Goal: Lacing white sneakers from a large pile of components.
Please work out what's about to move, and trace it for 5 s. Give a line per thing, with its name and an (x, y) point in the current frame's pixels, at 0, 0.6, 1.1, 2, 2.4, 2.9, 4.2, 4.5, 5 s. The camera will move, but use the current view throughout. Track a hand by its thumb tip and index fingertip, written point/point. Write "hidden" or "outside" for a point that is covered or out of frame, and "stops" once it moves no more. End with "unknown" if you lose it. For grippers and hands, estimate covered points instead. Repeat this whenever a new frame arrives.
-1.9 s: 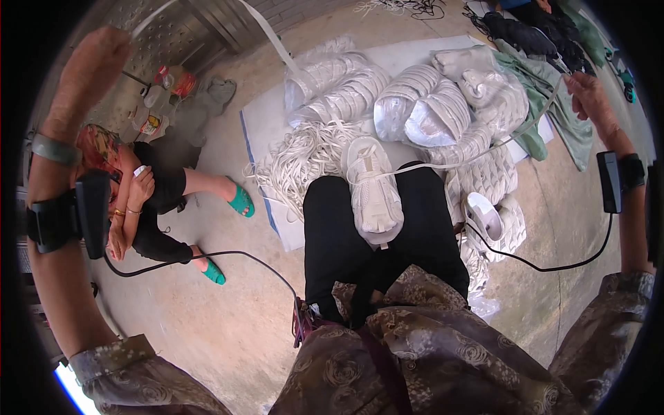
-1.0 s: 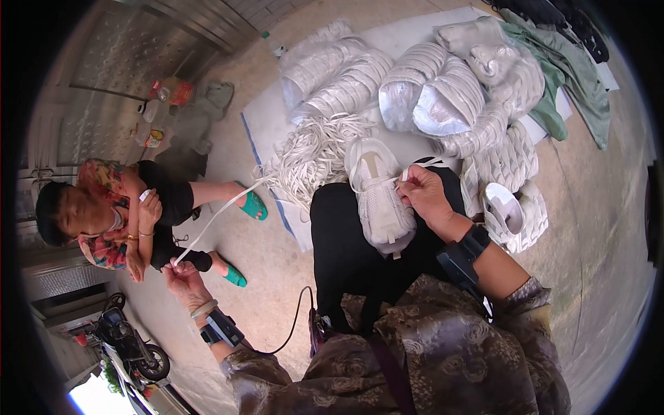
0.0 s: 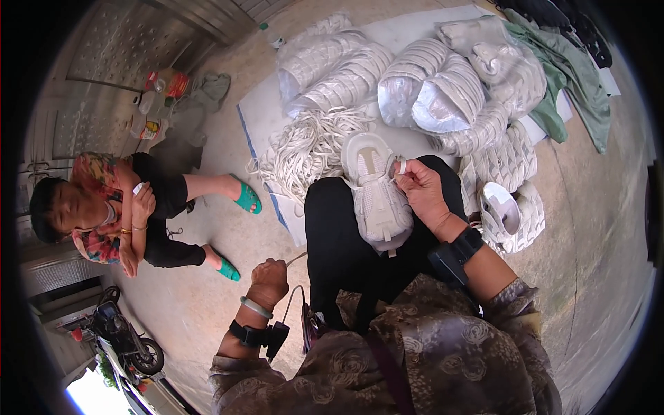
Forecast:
white shoelace: (371, 179) (368, 181) (369, 182) (365, 181) (367, 176) (363, 181) (362, 181) (388, 192) (395, 202)
left hand: (279, 276)/(280, 272) (290, 242)/(299, 242) (346, 196)/(351, 201) (358, 178)/(352, 176) (362, 181)/(351, 172) (356, 200)/(351, 191) (357, 193)/(355, 187) (353, 198)/(343, 184) (354, 191)/(360, 181)
right hand: (394, 178)/(391, 173) (392, 177)/(391, 170) (397, 186)/(401, 175) (378, 210)/(371, 187) (381, 200)/(372, 181) (373, 198)/(365, 185) (370, 191)/(371, 183) (490, 229)/(495, 229) (478, 221)/(482, 213)

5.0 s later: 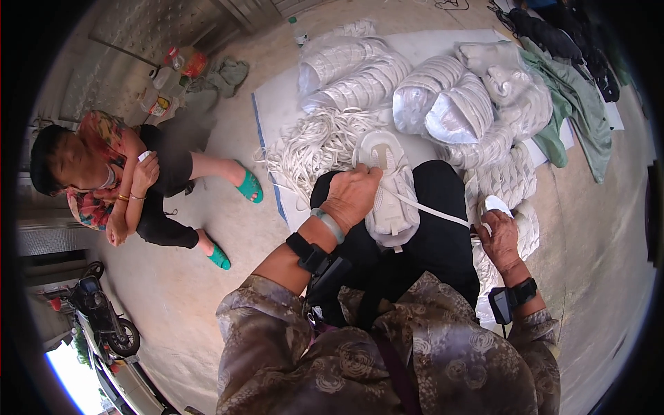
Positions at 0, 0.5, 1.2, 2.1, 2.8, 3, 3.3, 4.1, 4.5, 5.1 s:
white shoelace: (405, 200) (390, 197) (405, 211) (409, 224) (413, 223) (390, 180) (372, 184) (374, 187) (376, 180) (368, 179)
left hand: (368, 183)/(374, 175) (367, 170)/(366, 163) (385, 176)/(358, 151) (397, 191)/(369, 146) (394, 175)/(393, 172) (371, 197)/(367, 200) (237, 301)/(236, 305) (200, 283)/(203, 284) (157, 302)/(156, 290) (159, 364)/(160, 368)
right hand: (480, 228)/(484, 221) (430, 246)/(431, 245) (430, 208)/(430, 190) (409, 195)/(412, 184) (404, 176)/(402, 173) (402, 188)/(409, 180) (401, 190)/(410, 179) (402, 162)/(401, 159) (422, 138)/(413, 139) (403, 149)/(395, 144)

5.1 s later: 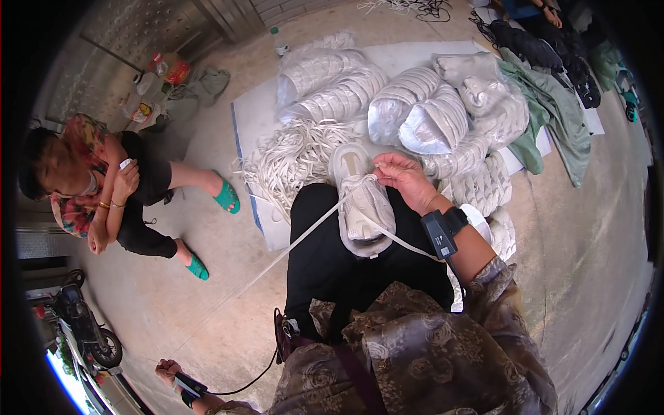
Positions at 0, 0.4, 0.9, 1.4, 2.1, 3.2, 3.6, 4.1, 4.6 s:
white shoelace: (353, 191) (361, 194) (393, 191) (425, 195) (382, 197) (392, 231) (425, 256) (428, 261) (387, 254)
left hand: (153, 361)/(154, 364) (164, 274)/(173, 277) (267, 194)/(266, 190) (287, 192)/(284, 188) (362, 195)/(362, 177) (405, 244)/(408, 234) (404, 274)/(399, 269) (418, 268)/(406, 268) (424, 302)/(409, 300)
right hand: (383, 164)/(376, 159) (407, 264)/(403, 238) unknown

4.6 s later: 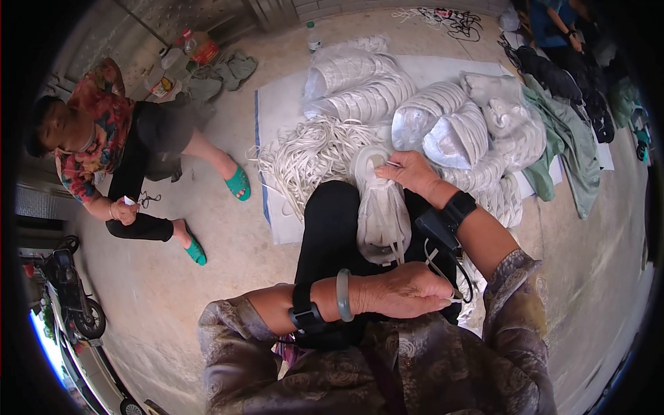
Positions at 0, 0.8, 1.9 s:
white shoelace: (402, 254) (423, 262) (424, 264)
left hand: (448, 303)/(431, 301) (416, 270)/(407, 274) (420, 268)/(416, 270)
right hand: (377, 173)/(391, 172) (391, 201)/(398, 192) (374, 181)/(375, 181)

